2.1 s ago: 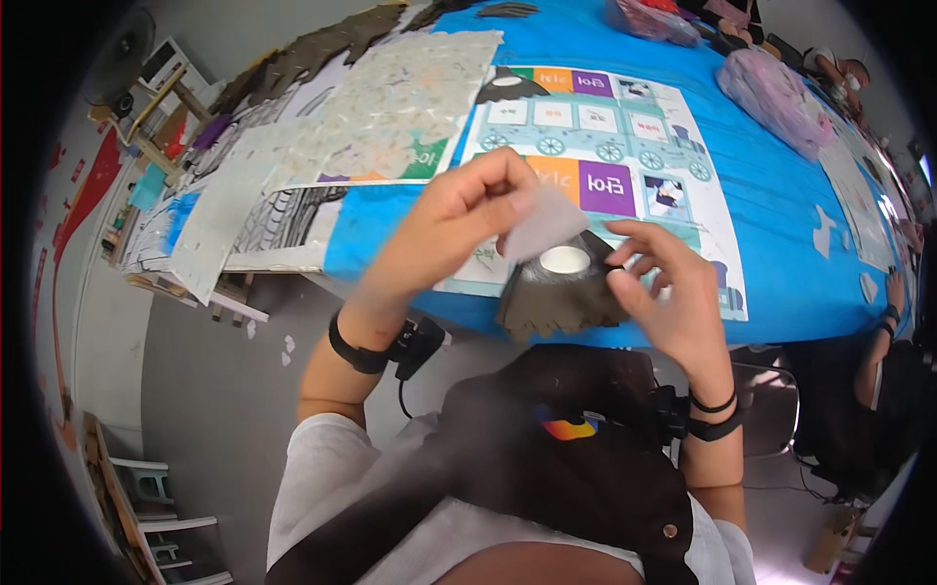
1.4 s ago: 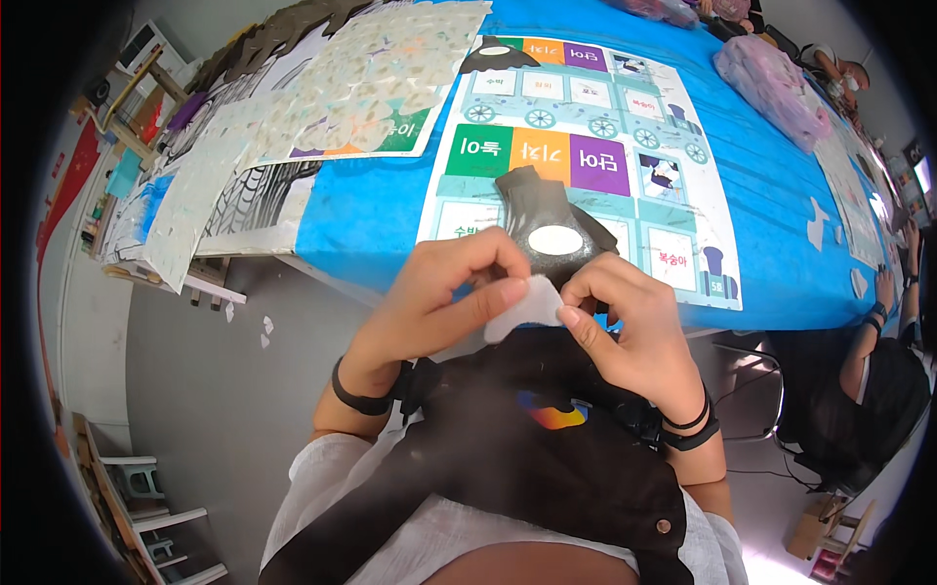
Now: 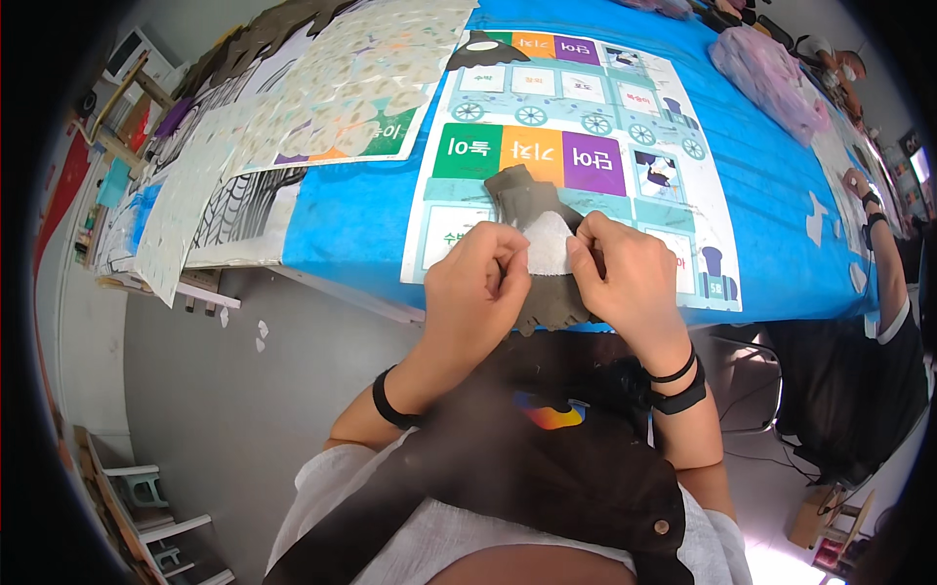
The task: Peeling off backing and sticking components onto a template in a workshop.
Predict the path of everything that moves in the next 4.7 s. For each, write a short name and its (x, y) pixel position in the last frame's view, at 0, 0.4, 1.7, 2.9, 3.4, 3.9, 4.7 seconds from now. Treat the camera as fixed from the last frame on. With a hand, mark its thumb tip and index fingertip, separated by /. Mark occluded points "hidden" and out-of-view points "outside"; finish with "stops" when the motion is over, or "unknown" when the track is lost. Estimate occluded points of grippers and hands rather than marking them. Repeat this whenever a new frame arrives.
left hand: (518, 255)/(516, 247) (517, 257)/(514, 249) (513, 256)/(508, 226) (477, 217)/(469, 164) (459, 236)/(469, 193) (453, 249)/(466, 217) (442, 149)/(438, 136)
right hand: (577, 243)/(591, 252) (575, 247)/(591, 255) (542, 326)/(541, 257) (549, 334)/(538, 279) (552, 331)/(539, 279) unknown

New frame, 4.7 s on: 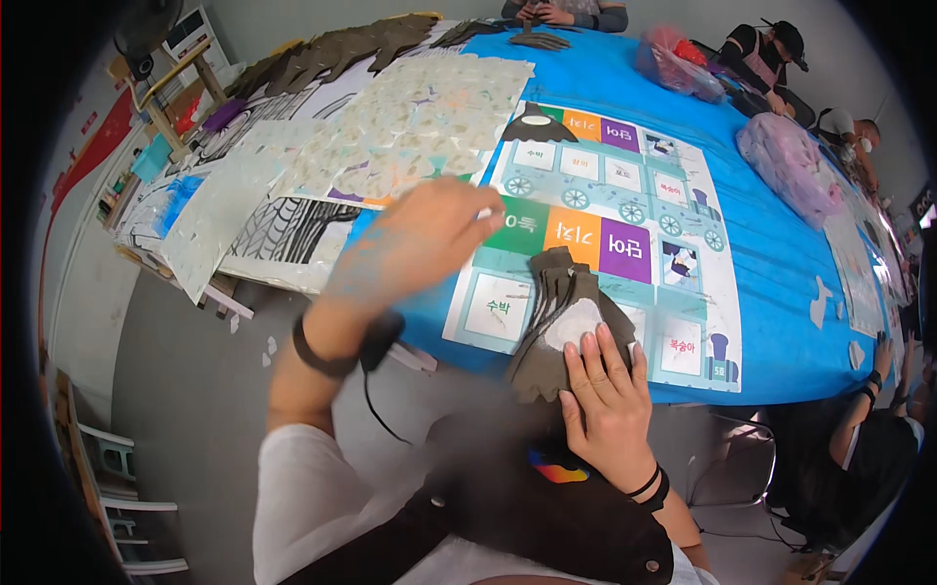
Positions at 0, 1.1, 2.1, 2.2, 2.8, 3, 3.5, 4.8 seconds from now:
dark brown fabric cutout with white oval: (537, 126) (629, 118) (572, 331) stops
left hand: (498, 222)/(494, 208) (567, 125)/(557, 117) (341, 205)/(339, 201) (323, 196)/(320, 192) (276, 202)/(272, 188) (275, 201)/(275, 196) (281, 188)/(276, 184) (251, 178)/(249, 181)
right hand: (571, 392)/(571, 350) (571, 378)/(570, 337) (677, 402)/(668, 392) (681, 405)/(673, 395) (686, 413)/(679, 405) (686, 413)/(679, 406) (668, 415)/(669, 403) (640, 407)/(639, 398)

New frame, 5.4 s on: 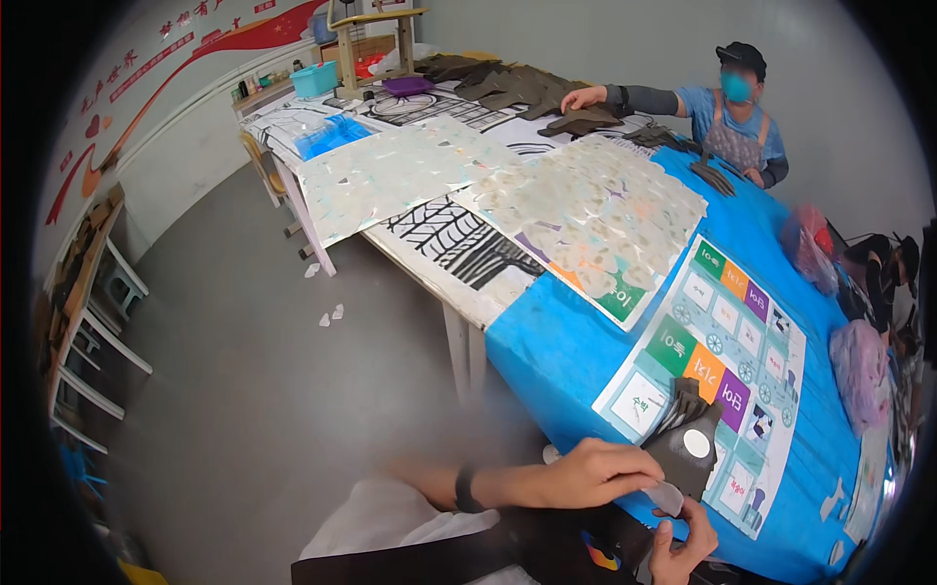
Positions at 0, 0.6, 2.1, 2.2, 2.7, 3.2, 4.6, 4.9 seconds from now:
white triangular patch: (665, 497) (670, 478) (734, 500) (733, 504) (731, 520) (723, 532) (708, 541) (703, 535)
left hand: (648, 483)/(657, 472) (646, 474)/(663, 451) (438, 251)/(404, 221) (391, 225)/(349, 201) (369, 220)/(337, 193) (406, 217)/(386, 185) (401, 220)/(391, 206) (398, 217)/(389, 203)
right hand: (668, 512)/(677, 499) (676, 501)/(679, 502) (729, 499)/(723, 504) (732, 505)/(722, 512) (731, 519)/(717, 529) (725, 532)/(714, 537) (710, 542)/(701, 541) (704, 538)/(700, 539)

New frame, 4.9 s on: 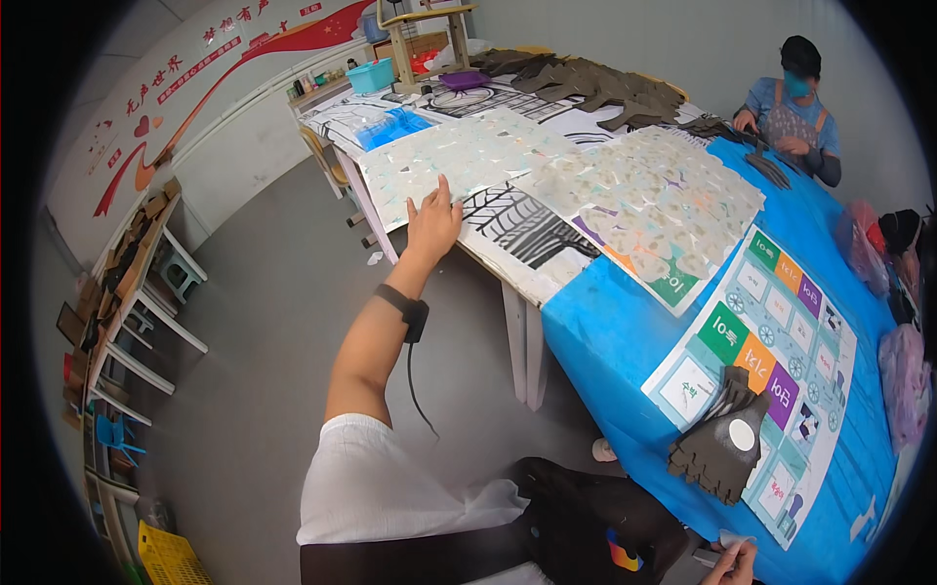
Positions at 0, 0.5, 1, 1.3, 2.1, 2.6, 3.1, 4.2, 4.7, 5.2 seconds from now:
white triangular patch: (735, 540) (733, 542) (731, 546) (729, 542) (723, 539) (756, 521) (705, 506) (736, 428) stops
left hand: (457, 205)/(448, 192) (458, 207)/(453, 196) (451, 207)/(441, 187) (455, 209)/(441, 176) (471, 198)/(453, 172) (613, 340)/(635, 299) (685, 500)/(697, 486) (730, 413)/(714, 413) (729, 410)/(713, 410) (725, 408)/(714, 392)
right hand: (735, 543)/(731, 544) (732, 544)/(728, 546) (730, 546)/(726, 546) (727, 545)/(724, 547) (723, 542)/(721, 544) (746, 530)/(749, 531) (702, 532)/(713, 530) (751, 440)/(749, 456) (747, 439)/(743, 454) (743, 441)/(740, 459)

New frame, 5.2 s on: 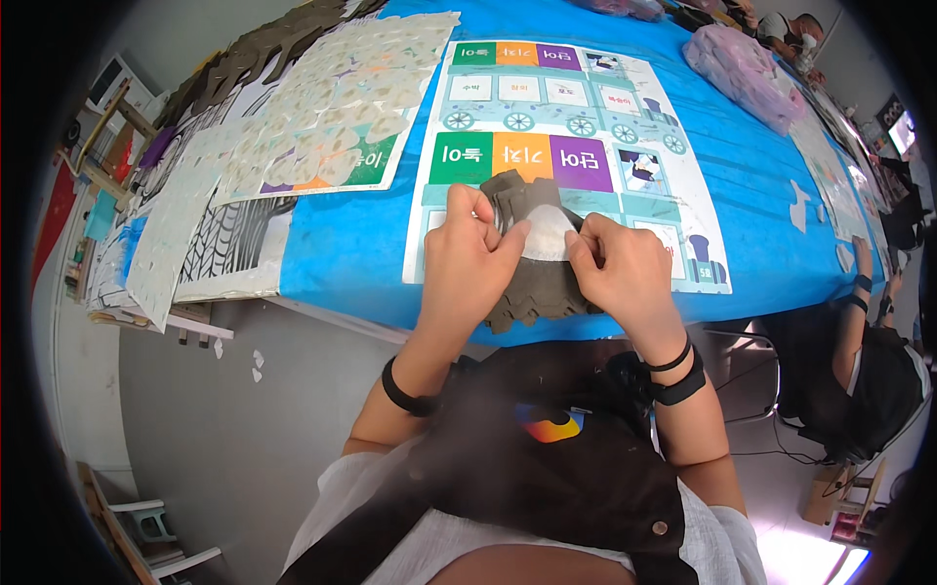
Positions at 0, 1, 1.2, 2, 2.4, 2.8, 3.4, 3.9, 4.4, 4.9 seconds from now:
white triangular patch: (546, 234) hidden hidden (549, 224) (539, 223) (560, 209) (522, 223) (521, 127) (518, 59) (511, 120)
stack of dark brown fabric cutouts: (534, 252) (534, 252) (534, 252) (541, 250) (530, 248) (556, 241) (528, 257) (497, 176) (541, 80) (542, 130)
dark brown fabric cutout with white oval: (543, 263) (543, 263) (543, 263) (550, 256) (541, 256) (565, 245) (536, 249) (515, 162) (533, 70) (516, 135)
Korean word-train poster board: (558, 154) (558, 154) (558, 154) (558, 154) (558, 154) (558, 154) (558, 154) (577, 150) (625, 210) (629, 205)
left hand: (520, 223)/(487, 221) (546, 269)/(514, 173) (556, 269)/(527, 180) (547, 311)/(479, 222) (549, 312)/(490, 242) (532, 297)/(522, 232) (472, 277)/(497, 239) (452, 182)/(448, 155) (494, 102)/(512, 75) (495, 191)/(505, 142)
right hand: (573, 238)/(590, 255) (528, 304)/(532, 220) (529, 309)/(532, 223) (566, 301)/(595, 211) (558, 288)/(573, 230) (572, 285)/(584, 224) (607, 310)/(624, 278) (611, 257)/(571, 291) (681, 343)/(659, 331) (683, 343)/(677, 314)

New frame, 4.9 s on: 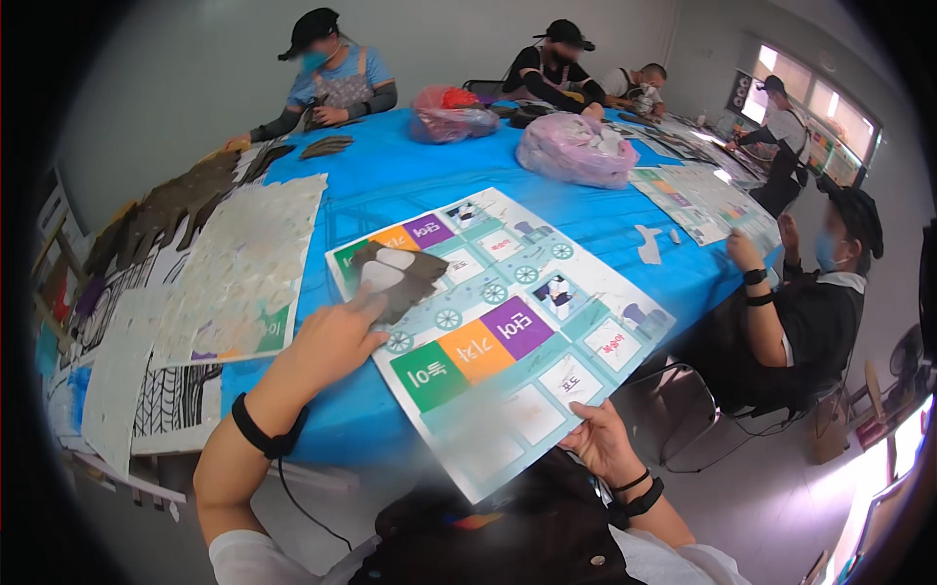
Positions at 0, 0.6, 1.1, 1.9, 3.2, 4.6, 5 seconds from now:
white triangular patch: (381, 275) (407, 254) hidden hidden hidden hidden hidden
stack of dark brown fabric cutouts: (406, 278) (420, 267) (461, 100) (464, 96) hidden hidden hidden
dark brown fabric cutout with white oval: (384, 290) (415, 273) (460, 96) (464, 94) hidden hidden hidden
Korean word-train poster board: (490, 316) (495, 310) (545, 138) (516, 113) (468, 131) stops
poster board covered in white patches, green corner: (239, 272) (239, 272) (239, 272) (239, 272) (239, 272) (264, 287) (263, 285)
left hand: (380, 337)/(380, 295) (384, 313)/(379, 266) (419, 381)/(405, 348) (428, 382)/(409, 345) (430, 371)/(409, 345) (354, 365)/(332, 346) (346, 361)/(324, 340)
right hand: (573, 405)/(564, 384) (586, 416)/(581, 375) (620, 238)/(617, 213) (538, 141)/(531, 134) (521, 328)/(517, 301) unknown

